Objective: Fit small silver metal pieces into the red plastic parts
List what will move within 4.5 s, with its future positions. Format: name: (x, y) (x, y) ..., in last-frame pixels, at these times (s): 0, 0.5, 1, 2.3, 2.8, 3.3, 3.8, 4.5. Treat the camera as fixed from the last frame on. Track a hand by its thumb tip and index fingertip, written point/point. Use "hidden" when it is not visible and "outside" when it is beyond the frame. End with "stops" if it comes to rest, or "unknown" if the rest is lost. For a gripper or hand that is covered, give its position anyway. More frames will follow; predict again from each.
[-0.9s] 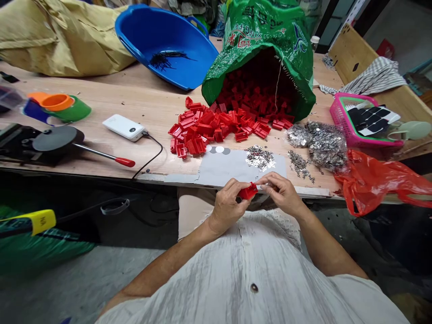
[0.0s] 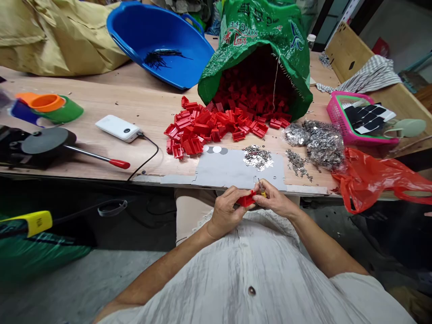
red plastic housing: (247, 199) (245, 199) (239, 191) (244, 184) (245, 184) (244, 183) (246, 185) (237, 176)
small yellow-handled tool: (263, 192) (269, 186) hidden (262, 176) (260, 176) (260, 175) (262, 176) hidden
left hand: (253, 204)/(253, 194) (247, 207)/(245, 195) (239, 194)/(241, 179) (250, 187)/(249, 177) (250, 186)/(249, 176) (250, 187)/(248, 175) (251, 189)/(252, 176) (242, 182)/(240, 169)
right hand: (253, 196)/(257, 193) (259, 188)/(260, 183) (275, 161)/(272, 162) (249, 177)/(251, 175) (249, 178)/(250, 177) (250, 178)/(250, 177) (252, 179)/(252, 177) (255, 177)/(248, 171)

